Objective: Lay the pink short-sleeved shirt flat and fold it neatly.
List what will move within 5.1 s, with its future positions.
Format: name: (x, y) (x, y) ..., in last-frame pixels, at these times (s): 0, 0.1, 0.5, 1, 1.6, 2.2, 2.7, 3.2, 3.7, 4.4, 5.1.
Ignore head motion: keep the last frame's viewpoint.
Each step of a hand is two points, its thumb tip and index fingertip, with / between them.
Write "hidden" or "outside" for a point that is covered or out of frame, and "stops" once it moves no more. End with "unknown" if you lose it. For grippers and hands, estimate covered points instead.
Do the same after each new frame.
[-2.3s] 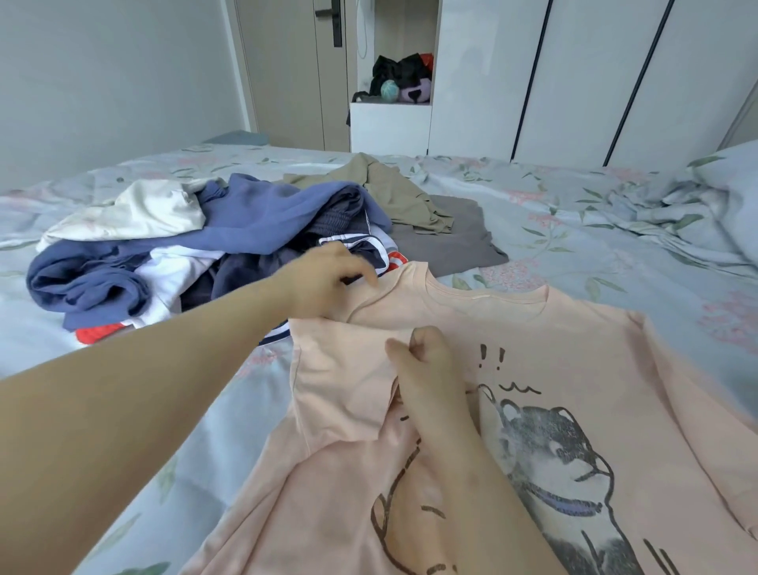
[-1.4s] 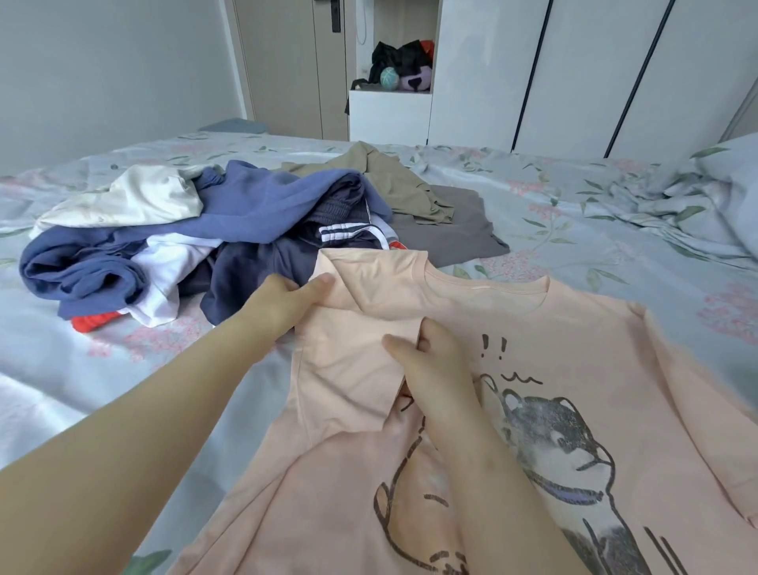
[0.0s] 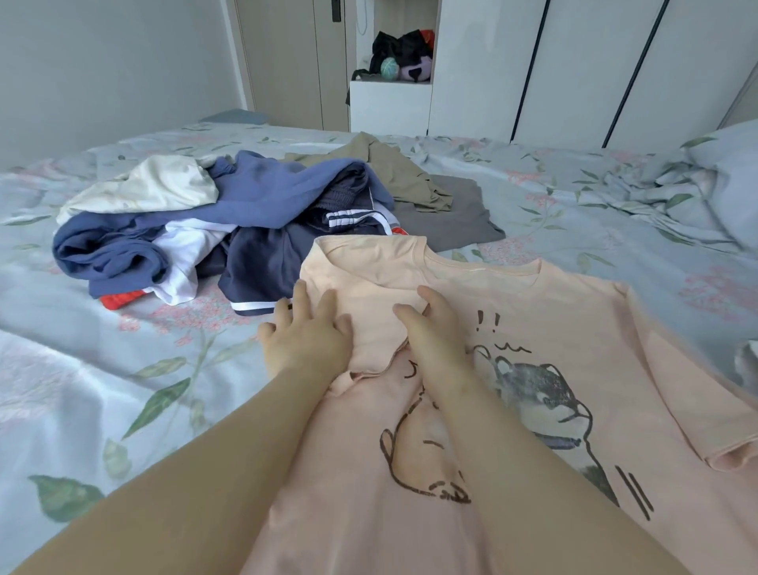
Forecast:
pink short-sleeved shirt: (474, 451) (461, 455) (477, 499) (490, 499) (492, 498) (494, 480) (496, 488) (510, 526) outside outside outside
left hand: (341, 308)/(333, 285) (340, 310)/(330, 283) (463, 368)/(433, 334) (489, 373)/(462, 339) (479, 374)/(467, 344) (492, 384)/(469, 343) (483, 375)/(467, 339) (459, 406)/(448, 359) (441, 526)/(443, 463) outside outside
right hand: (397, 306)/(415, 283) (403, 307)/(428, 276) (572, 347)/(556, 328) (696, 422)/(724, 387) (690, 415)/(659, 384) (656, 340)/(663, 314) (664, 331)/(680, 319) outside outside/(631, 519) outside outside

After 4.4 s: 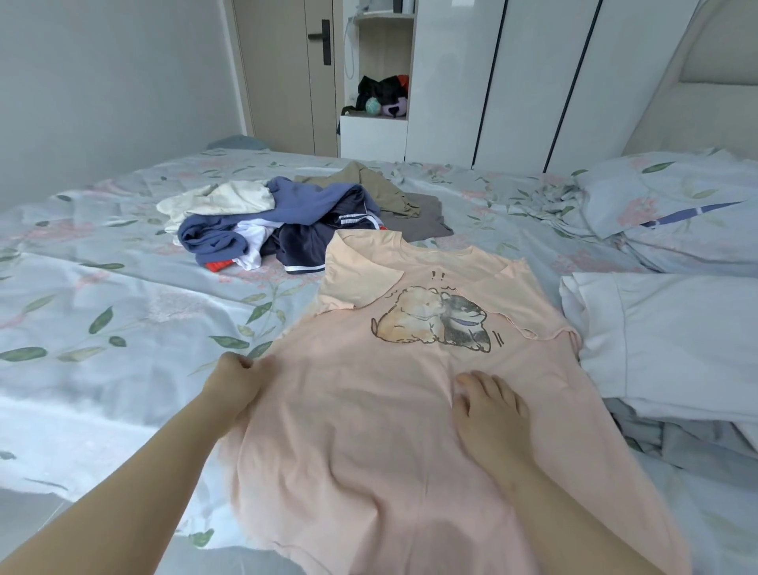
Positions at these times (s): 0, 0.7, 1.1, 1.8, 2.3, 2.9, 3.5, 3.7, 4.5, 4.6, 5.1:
pink short-sleeved shirt: (420, 391) (428, 410) (409, 388) (383, 354) (411, 355) (514, 372) (491, 399) (491, 412) (508, 418) (500, 411) (507, 417)
left hand: (271, 356)/(258, 376) (278, 376)/(265, 403) (310, 323)/(294, 335) (306, 322)/(299, 329) (366, 303)/(380, 294) (525, 329)/(525, 321) (455, 401)/(431, 390) (472, 401)/(453, 399) (445, 401)/(449, 380) (437, 406)/(411, 372) (443, 396)/(450, 417)
right hand: (460, 390)/(453, 376) (473, 414)/(471, 392) (409, 340)/(403, 331) (317, 290)/(338, 276) (387, 262)/(378, 266) (541, 292)/(532, 279) (521, 354)/(531, 349) (534, 369)/(529, 370) (561, 421)/(582, 416) (542, 435)/(571, 416) (588, 442)/(580, 445)

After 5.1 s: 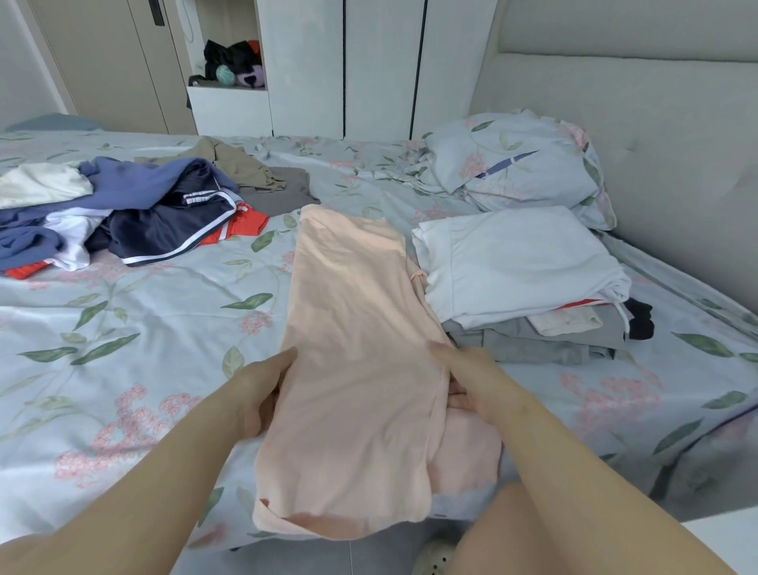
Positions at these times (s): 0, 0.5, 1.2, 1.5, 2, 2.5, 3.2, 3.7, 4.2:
pink short-sleeved shirt: (364, 356) (371, 359) (388, 372) (386, 372) (384, 367) (383, 364) (378, 370) (364, 360) (344, 358)
left hand: (303, 352)/(315, 369) (334, 403)/(326, 394) (324, 429)/(317, 433) (330, 511)/(334, 503) (308, 521)/(309, 542) (295, 552)/(288, 515) (338, 456)/(329, 461) (282, 365)/(268, 364) (268, 359)/(251, 361)
right hand: (428, 358)/(423, 362) (447, 395)/(444, 395) (501, 408)/(502, 395) (495, 425)/(505, 414) (327, 521)/(323, 533) (351, 574)/(355, 548) (477, 402)/(489, 388) (449, 383)/(464, 368) (409, 356)/(419, 358)

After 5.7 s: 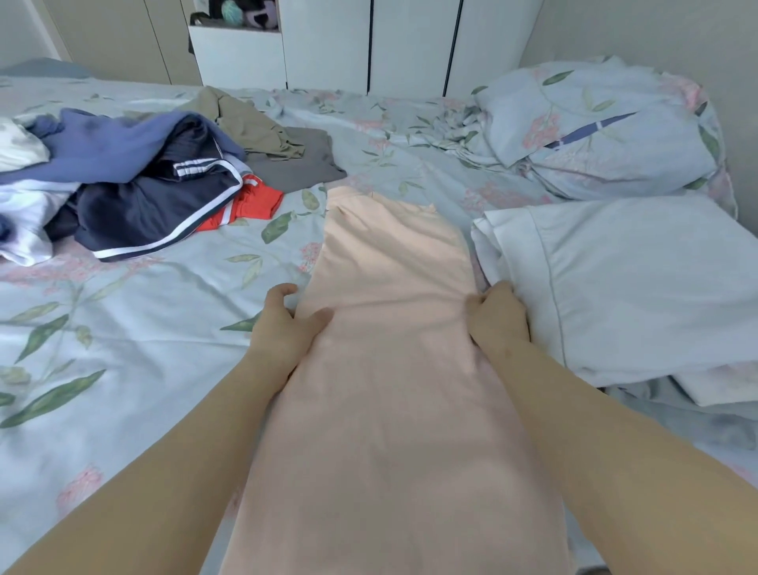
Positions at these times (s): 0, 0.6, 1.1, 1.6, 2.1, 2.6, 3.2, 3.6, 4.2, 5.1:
pink short-sleeved shirt: (397, 379) (397, 359) (388, 313) (388, 320) (388, 313) (386, 345) (393, 429) (402, 467) (400, 470) (409, 480)
left hand: (329, 306)/(301, 287) (336, 266)/(306, 259) (343, 210)/(335, 221) (327, 223)/(346, 216) (350, 217)/(337, 183) (349, 261)/(307, 226) (319, 425)/(312, 417) (314, 469)/(313, 462) (311, 488)/(308, 473) (299, 521)/(301, 496)
right hand: (476, 298)/(486, 299) (452, 250)/(453, 240) (432, 215)/(438, 207) (446, 224)/(447, 204) (441, 219)/(437, 193) (440, 264)/(455, 245) (510, 431)/(520, 396) (488, 525)/(488, 504) (522, 535)/(555, 572) (549, 543)/(570, 568)

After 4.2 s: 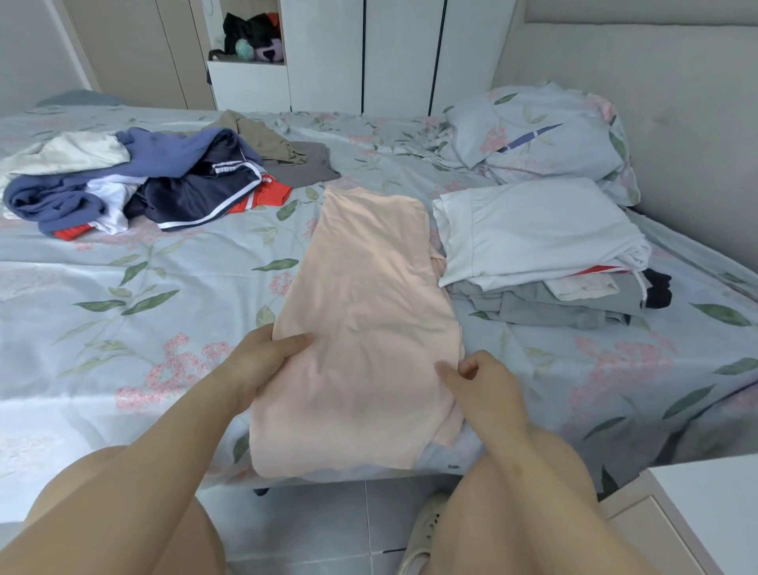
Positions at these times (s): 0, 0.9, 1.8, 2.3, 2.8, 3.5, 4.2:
pink short-sleeved shirt: (367, 326) (371, 325) (358, 314) (370, 243) (368, 248) (354, 299) (361, 287)
left hand: (314, 333)/(313, 333) (308, 341)/(309, 340) (279, 283)/(280, 285) (352, 261)/(334, 223) (314, 291)/(323, 293) (283, 345)/(300, 329) (301, 204)/(303, 205)
right hand: (440, 363)/(457, 380) (454, 363)/(462, 370) (433, 308)/(427, 303) (388, 260)/(405, 220) (404, 291)/(386, 284) (412, 344)/(396, 317) (419, 212)/(423, 218)

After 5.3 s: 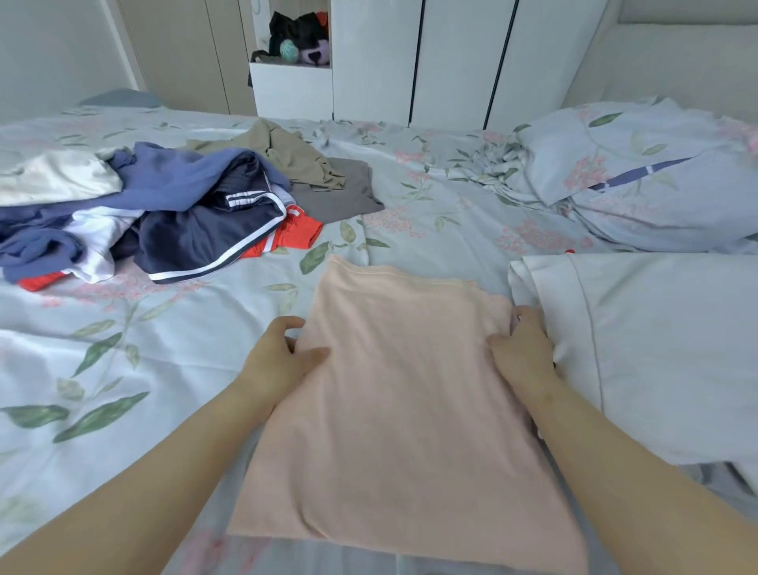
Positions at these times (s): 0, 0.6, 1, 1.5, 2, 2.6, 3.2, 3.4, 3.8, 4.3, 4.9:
pink short-sleeved shirt: (409, 409) (409, 414) (403, 444) (399, 439) (397, 423) (394, 420) (388, 358) (394, 273) (383, 565) (385, 539) (375, 501)
left hand: (328, 340)/(306, 320) (278, 451)/(269, 434) (281, 453)/(254, 441) (322, 324)/(322, 304) (329, 341)/(281, 308) (310, 377)/(308, 383) (287, 264)/(296, 263) (247, 189)/(252, 183) outside/(216, 563) (266, 490)/(226, 451) (293, 448)/(262, 459)
right hand: (501, 334)/(512, 313) (524, 478)/(529, 443) (530, 486)/(537, 467) (475, 338)/(474, 317) (468, 345)/(485, 318) (469, 402)/(473, 405) (493, 298)/(490, 288) (535, 224)/(552, 193) (542, 493)/(516, 481) (499, 531)/(510, 489) (468, 473)/(492, 467)

